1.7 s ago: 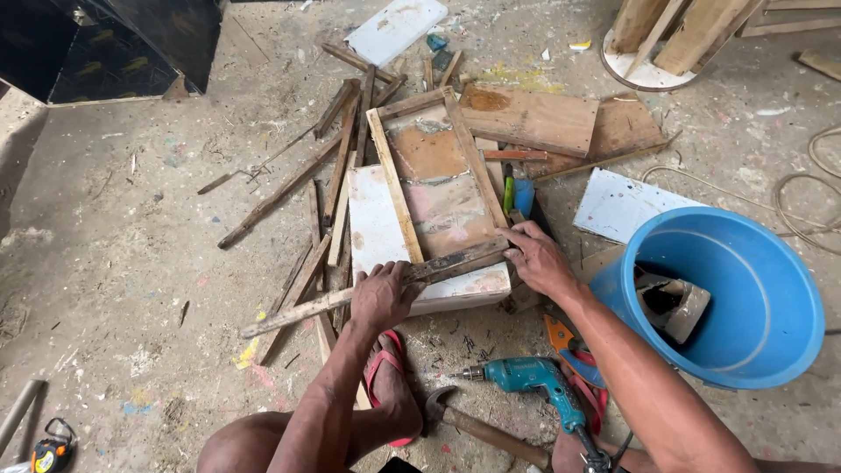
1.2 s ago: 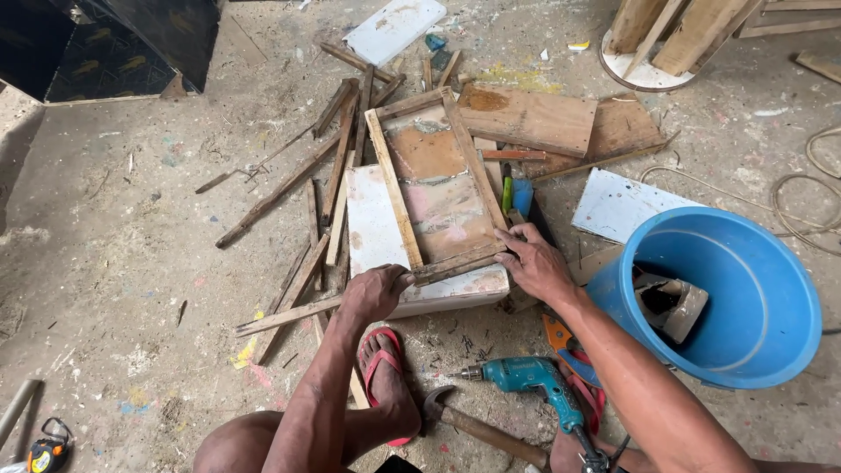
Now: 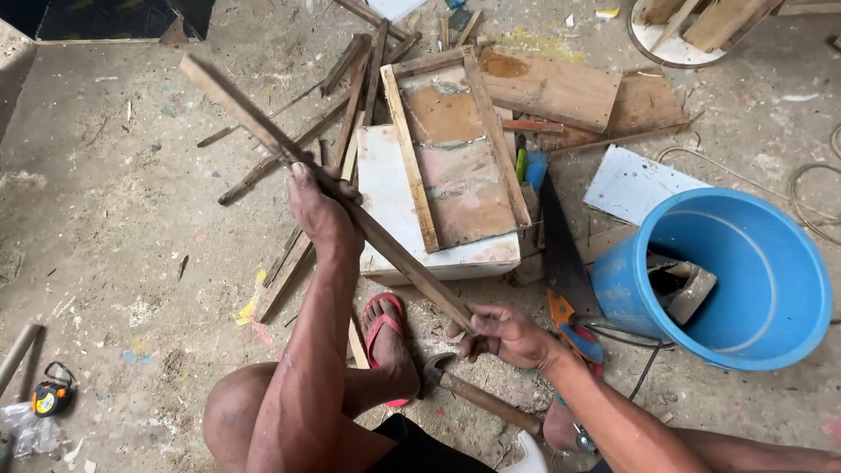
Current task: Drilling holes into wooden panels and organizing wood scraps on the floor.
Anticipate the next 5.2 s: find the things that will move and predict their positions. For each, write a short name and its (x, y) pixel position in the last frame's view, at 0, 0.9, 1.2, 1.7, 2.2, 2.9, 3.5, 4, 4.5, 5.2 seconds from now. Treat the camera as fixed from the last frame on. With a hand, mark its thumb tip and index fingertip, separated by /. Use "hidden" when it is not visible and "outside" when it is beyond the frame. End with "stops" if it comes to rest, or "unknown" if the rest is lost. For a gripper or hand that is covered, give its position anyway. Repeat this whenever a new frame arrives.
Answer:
long weathered wooden strip: (339, 201) (366, 211) (403, 229) (390, 243) (383, 260) stops
left hand: (291, 173)/(314, 161) (311, 186)/(324, 196) (363, 219)/(347, 241) (428, 238)/(433, 235) (429, 237)/(425, 245) (433, 252)/(424, 247) (432, 256)/(421, 248) (439, 253)/(424, 251) (439, 248)/(419, 259) (439, 253)/(426, 256)
right hand: (472, 320)/(453, 309) (519, 267)/(505, 256) (534, 241)/(527, 243) (534, 225)/(530, 239) (529, 234)/(522, 218) (531, 231)/(520, 214) (531, 231)/(523, 216) (530, 233)/(522, 220) (532, 231)/(524, 219) (543, 232)/(526, 221)

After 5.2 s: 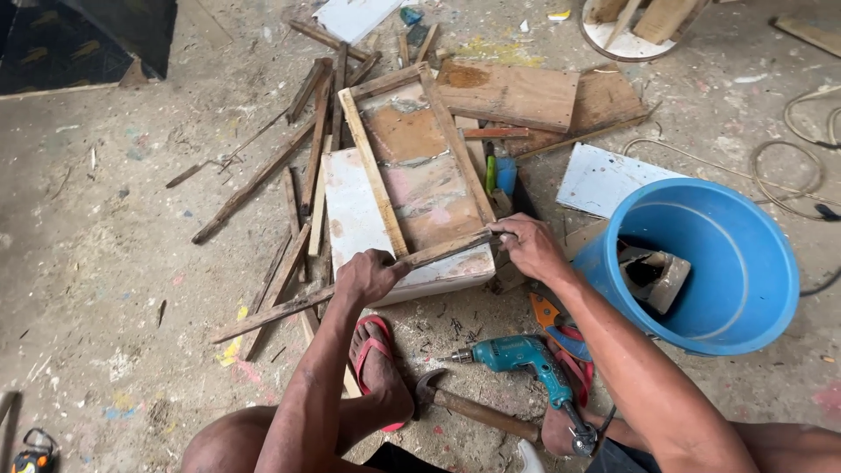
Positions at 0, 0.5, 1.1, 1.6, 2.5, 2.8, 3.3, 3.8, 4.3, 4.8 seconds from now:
long weathered wooden strip: (355, 284) (353, 286) (358, 285) (316, 300) (312, 323) (312, 327) (310, 329) (303, 329) (299, 337) (302, 336)
hand saw with orange handle: (539, 282) (539, 282) (539, 282) (539, 282) (534, 265) (528, 262) (337, 344) (366, 363) (323, 317) (322, 298)
left hand: (406, 272)/(395, 276) (409, 269)/(398, 279) (410, 267)/(398, 280) (350, 276)/(338, 278) (331, 293)/(329, 299) (336, 291)/(335, 300) (333, 289)/(339, 302) (328, 291)/(330, 298) (325, 296)/(325, 297) (333, 297)/(331, 305)
right hand: (507, 236)/(489, 228) (507, 241)/(489, 229) (497, 245)/(492, 227) (513, 217)/(512, 194) (546, 336)/(565, 322) (578, 292)/(582, 283) (445, 388)/(440, 364) (454, 416)/(452, 377) (426, 387)/(424, 350) (409, 377)/(408, 347)

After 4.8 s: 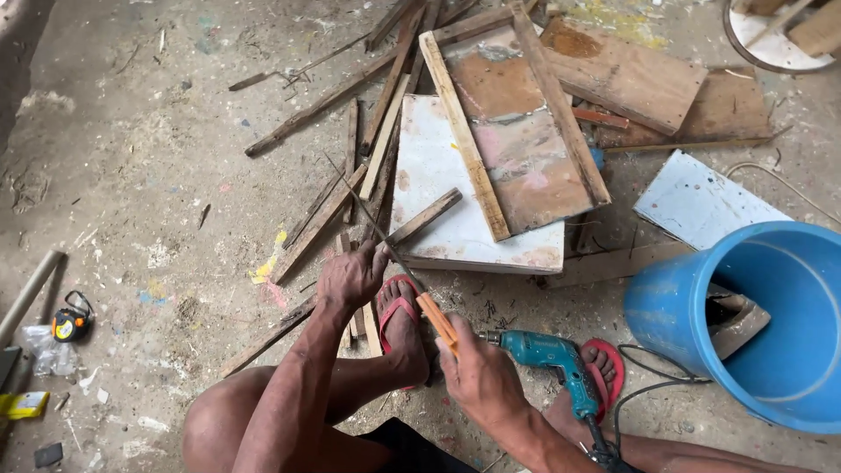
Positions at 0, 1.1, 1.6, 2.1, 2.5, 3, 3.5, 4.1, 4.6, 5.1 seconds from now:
hand saw with orange handle: (399, 260) (374, 234) (429, 271) (451, 322) (408, 275) (392, 245) (395, 256) (442, 313) (409, 265) (420, 279)
left hand: (385, 249)/(379, 256) (386, 258)/(371, 265) (392, 255)/(383, 254) (390, 250)/(375, 272) (390, 250)/(378, 262) (389, 250)/(374, 270) (386, 249)/(374, 271) (391, 259)/(373, 277) (391, 246)/(373, 266) (388, 244)/(372, 265)
right hand: (450, 357)/(456, 325) (424, 323)/(425, 290) (485, 376)/(488, 330) (513, 434)/(520, 390) (457, 363)/(462, 339) (445, 347)/(450, 331) (445, 354)/(454, 340) (493, 410)/(496, 368) (467, 374)/(474, 349) (473, 376)/(481, 364)

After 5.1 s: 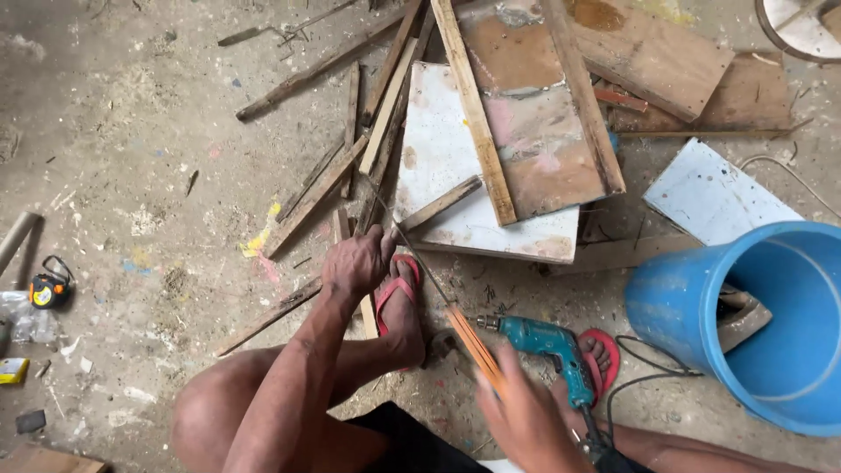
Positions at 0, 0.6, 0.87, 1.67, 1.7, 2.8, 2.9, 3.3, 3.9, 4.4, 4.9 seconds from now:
long weathered wooden strip: (352, 265) (350, 272) (357, 261) (354, 267) (358, 264) (350, 279) (357, 271) (360, 267) (355, 273) (356, 266) (330, 290)
hand saw with orange handle: (426, 272) (458, 321) (380, 190) (451, 310) (439, 289) (420, 277) (374, 195) (427, 270) (372, 204) (371, 198) (401, 236)
right hand: (478, 376)/(487, 365) (516, 417)/(513, 396) (420, 282)/(429, 274) (517, 426)/(520, 395) (498, 398)/(504, 368) (476, 374)/(488, 351) (436, 309)/(449, 298) (486, 382)/(496, 353) (441, 320)/(450, 300) (436, 304)/(442, 288) (462, 334)/(471, 323)

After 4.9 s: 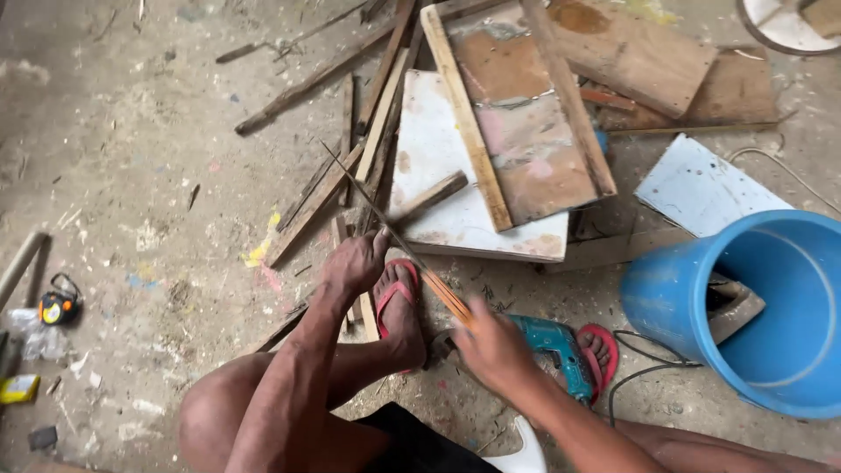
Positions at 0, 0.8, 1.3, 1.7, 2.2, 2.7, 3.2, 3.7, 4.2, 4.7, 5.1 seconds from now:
long weathered wooden strip: (328, 292) (356, 290) (373, 289) stops
short sawn wooden piece: hidden (416, 190) (428, 203) (550, 301) (554, 296) (523, 228) (484, 242) (502, 243) (506, 252) (521, 274) (553, 235)
wood-framed panel with white back: (518, 102) (518, 102) (518, 102) (518, 102) (518, 102) (509, 124) (502, 138) (492, 131) (504, 141) (526, 165) (533, 124)
hand saw with orange handle: (396, 236) (639, 256) (586, 270) (603, 264) stops
left hand: (383, 229)/(372, 265) (388, 181)/(359, 156) (396, 189)/(390, 173) (529, 287)/(534, 273) (534, 282)/(518, 288) (472, 249)/(470, 233) (468, 258)/(469, 240) (466, 253)/(467, 238) (452, 255)/(474, 240) (461, 268)/(494, 245) (525, 262)/(526, 221)
right hand: (460, 329)/(468, 318) (613, 339)/(639, 322) (573, 339)/(589, 307) (540, 320)/(550, 279) (548, 318)/(561, 288) (543, 247)/(537, 220) (498, 250)/(486, 234) (560, 261)/(545, 225) (536, 262)/(532, 245) (568, 286)/(601, 239) (542, 228)/(562, 243)

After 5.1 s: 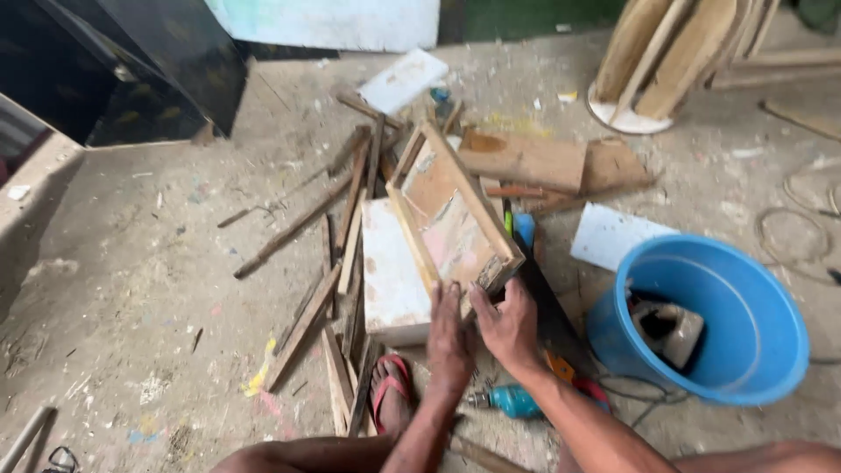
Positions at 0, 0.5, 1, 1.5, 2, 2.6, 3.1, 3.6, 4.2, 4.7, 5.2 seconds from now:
short sawn wooden piece: (481, 286) (431, 293) hidden hidden hidden hidden (438, 327) stops
wood-framed panel with white back: (452, 214) (405, 220) (407, 233) (407, 241) stops
left hand: (469, 313)/(459, 280) (407, 299)/(409, 284) (396, 325)/(395, 325) (396, 332)/(397, 328) (387, 328)/(393, 325) (424, 345)/(413, 330) (410, 332)/(410, 339) (410, 336)/(407, 330) stops
right hand: (467, 281)/(491, 292) (449, 282)/(439, 262) (439, 322)/(427, 301) (482, 301)/(485, 315) (481, 299)/(485, 313) (482, 299)/(489, 314) (465, 312)/(469, 281) (471, 289)/(484, 275) (477, 293)/(485, 292) (477, 298)/(484, 300) (480, 293)/(485, 299)

